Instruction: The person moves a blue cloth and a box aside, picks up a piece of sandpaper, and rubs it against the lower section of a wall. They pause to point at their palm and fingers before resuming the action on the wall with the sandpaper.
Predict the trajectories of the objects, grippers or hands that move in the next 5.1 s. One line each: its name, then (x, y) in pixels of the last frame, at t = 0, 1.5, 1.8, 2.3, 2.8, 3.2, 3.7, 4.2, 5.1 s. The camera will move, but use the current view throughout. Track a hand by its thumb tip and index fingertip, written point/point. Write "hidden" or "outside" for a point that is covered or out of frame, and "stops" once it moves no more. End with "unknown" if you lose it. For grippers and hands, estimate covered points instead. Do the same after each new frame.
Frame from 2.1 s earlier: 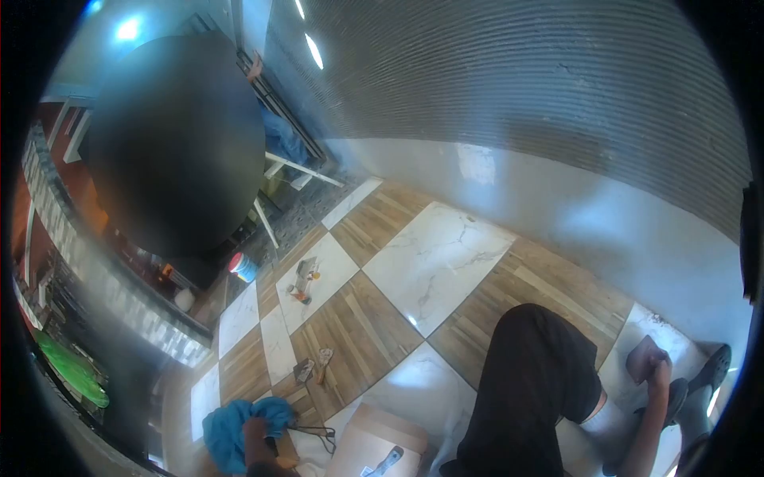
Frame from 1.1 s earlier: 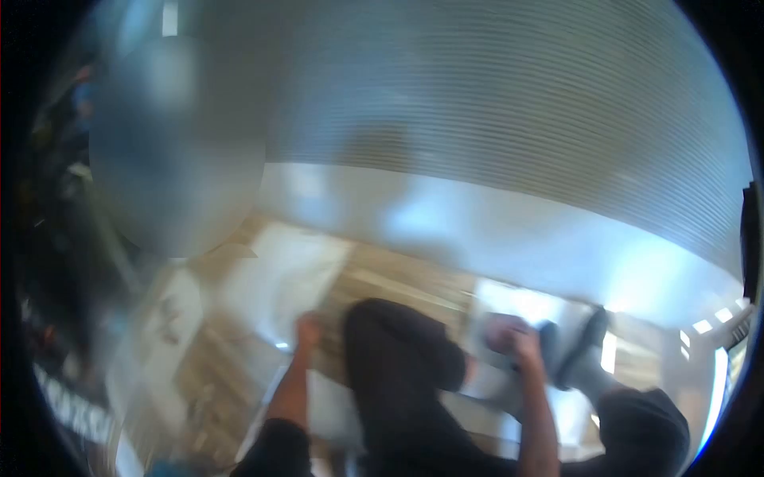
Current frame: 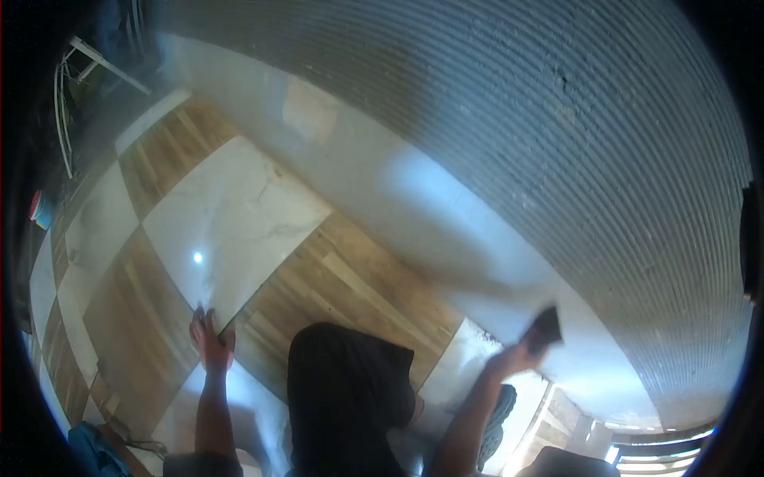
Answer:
maroon sandpaper with blue backing: (543, 330) (595, 340) (598, 337) (587, 329) (581, 321) (569, 312) (555, 310) (558, 337) (528, 313)
right hand: (531, 330)/(540, 322) (580, 340)/(598, 331) (584, 336)/(598, 327) (579, 329)/(589, 318) (577, 331)/(590, 319) (566, 323)/(576, 308) (551, 323)/(564, 302) (563, 331)/(567, 331) (533, 319)/(531, 318)

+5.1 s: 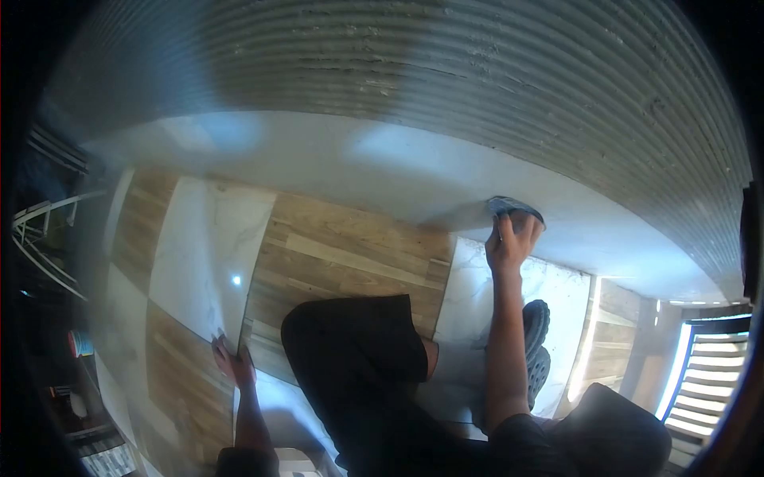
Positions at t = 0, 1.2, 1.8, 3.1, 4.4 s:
maroon sandpaper with blue backing: (516, 215) (551, 232) (449, 246) (440, 240) (439, 242)
right hand: (525, 221)/(522, 221) (539, 238)/(560, 244) (462, 256)/(459, 243) (450, 245)/(458, 229) (448, 246)/(459, 229)

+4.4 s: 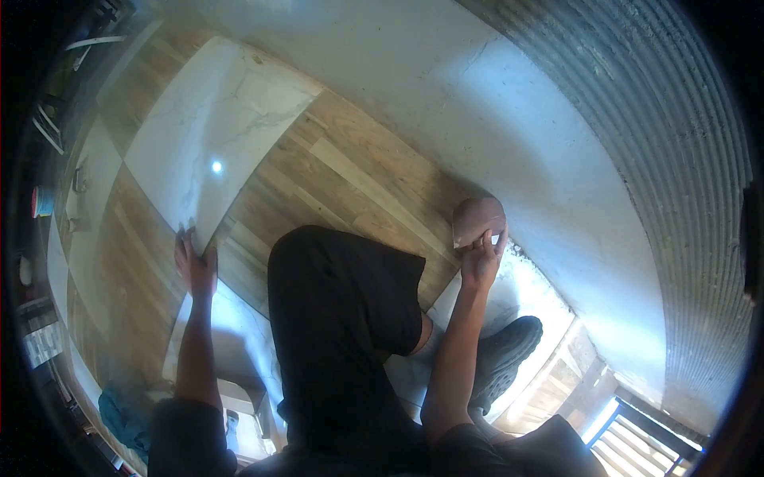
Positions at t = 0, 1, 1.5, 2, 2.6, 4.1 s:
right hand: (490, 230)/(501, 217) (480, 232)/(485, 220) (488, 233)/(497, 222) (483, 233)/(493, 225) (485, 234)/(495, 228) (492, 240)/(492, 219)

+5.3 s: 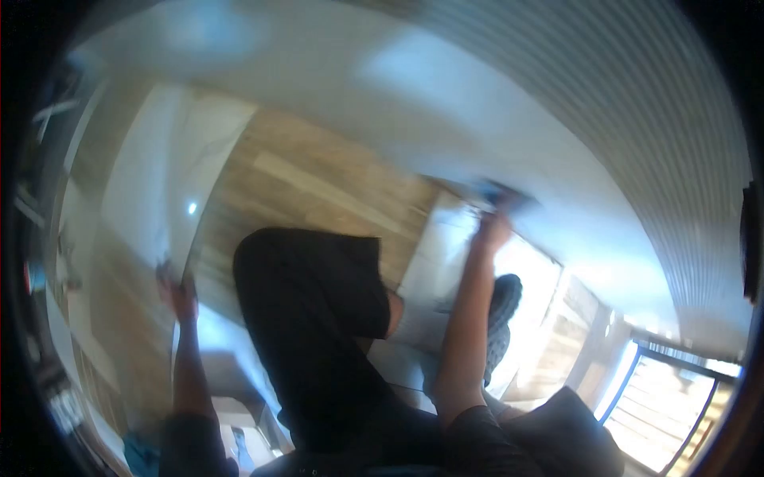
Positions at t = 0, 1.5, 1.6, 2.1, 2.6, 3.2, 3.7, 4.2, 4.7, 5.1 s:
maroon sandpaper with blue backing: (505, 198) (600, 417) (590, 417) (622, 421) (631, 408) (633, 373) (630, 348) (635, 346) (638, 355) (640, 360)
left hand: (187, 271)/(166, 261) (618, 413)/(615, 408) (610, 411)/(604, 406) (628, 420)/(624, 423) (634, 410)/(633, 413) (635, 373)/(631, 375) (630, 351)/(627, 352) (637, 342)/(635, 343) (641, 353)/(638, 356) (644, 355)/(641, 362)
right hand: (502, 195)/(495, 209) (469, 451)/(476, 457) (469, 451)/(476, 456) (470, 454)/(478, 458) (469, 458)/(476, 460) (460, 451)/(462, 452) (551, 412)/(551, 412) (563, 431)/(558, 429) (653, 361)/(659, 355) (639, 371)/(640, 365)

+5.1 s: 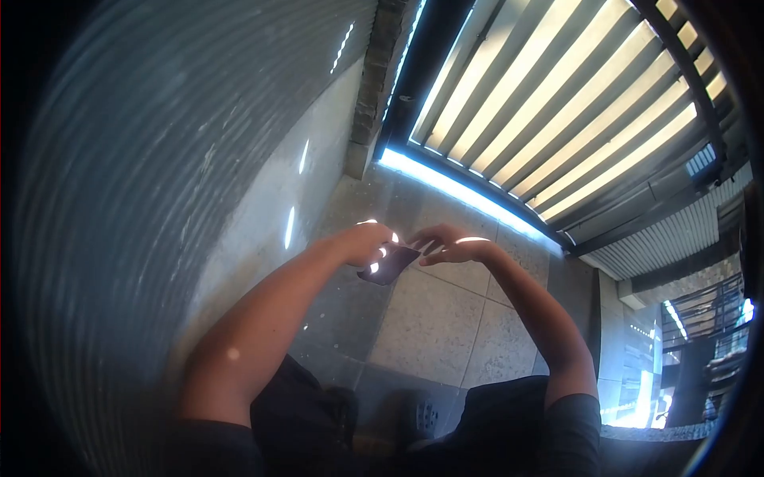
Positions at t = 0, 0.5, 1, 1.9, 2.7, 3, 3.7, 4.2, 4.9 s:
maroon sandpaper with blue backing: (389, 265) (397, 262) (400, 223) (400, 228) (402, 221) (378, 234) (384, 255) (372, 278) (380, 283)
left hand: (378, 252)/(401, 245) (390, 254)/(405, 237) (371, 246)/(369, 246) (372, 238)/(365, 248) (381, 238)/(378, 246) (379, 229)/(379, 239) (373, 236)/(374, 226) (374, 247)/(373, 241) (369, 255)/(367, 252)
right hand: (421, 264)/(410, 242) (421, 253)/(414, 247) (423, 219)/(419, 215) (427, 226)/(428, 225) (414, 210)/(422, 192) (389, 239)/(389, 219) (393, 236)/(398, 232) (380, 260)/(390, 252) (382, 257)/(381, 253)

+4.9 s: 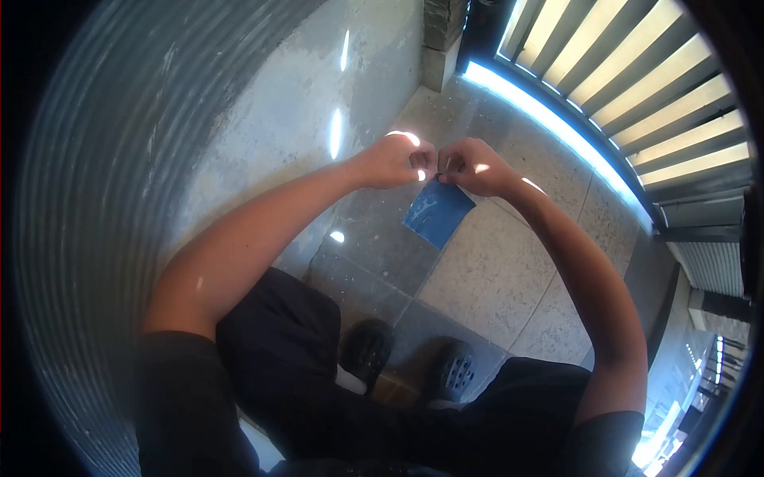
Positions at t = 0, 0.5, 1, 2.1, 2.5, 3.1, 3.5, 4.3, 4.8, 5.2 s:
maroon sandpaper with blue backing: (438, 211) (470, 196) (465, 203) (442, 207) (438, 176) (481, 170) (532, 149) outside outside (390, 27)
left hand: (429, 174)/(427, 170) (408, 189)/(408, 184) (390, 199)/(404, 194) (403, 195)/(407, 186) (412, 176)/(410, 171) (378, 199)/(379, 192) (406, 207)/(408, 193) (461, 201)/(464, 203) (435, 152)/(435, 145) (420, 217)/(414, 198)
right hand: (446, 179)/(446, 174) (479, 162)/(480, 155) (479, 170)/(481, 165) (468, 180)/(470, 177) (463, 185)/(469, 165) (493, 178)/(491, 176) (539, 157)/(528, 149) (442, 2)/outside outside (391, 37)/(394, 24)

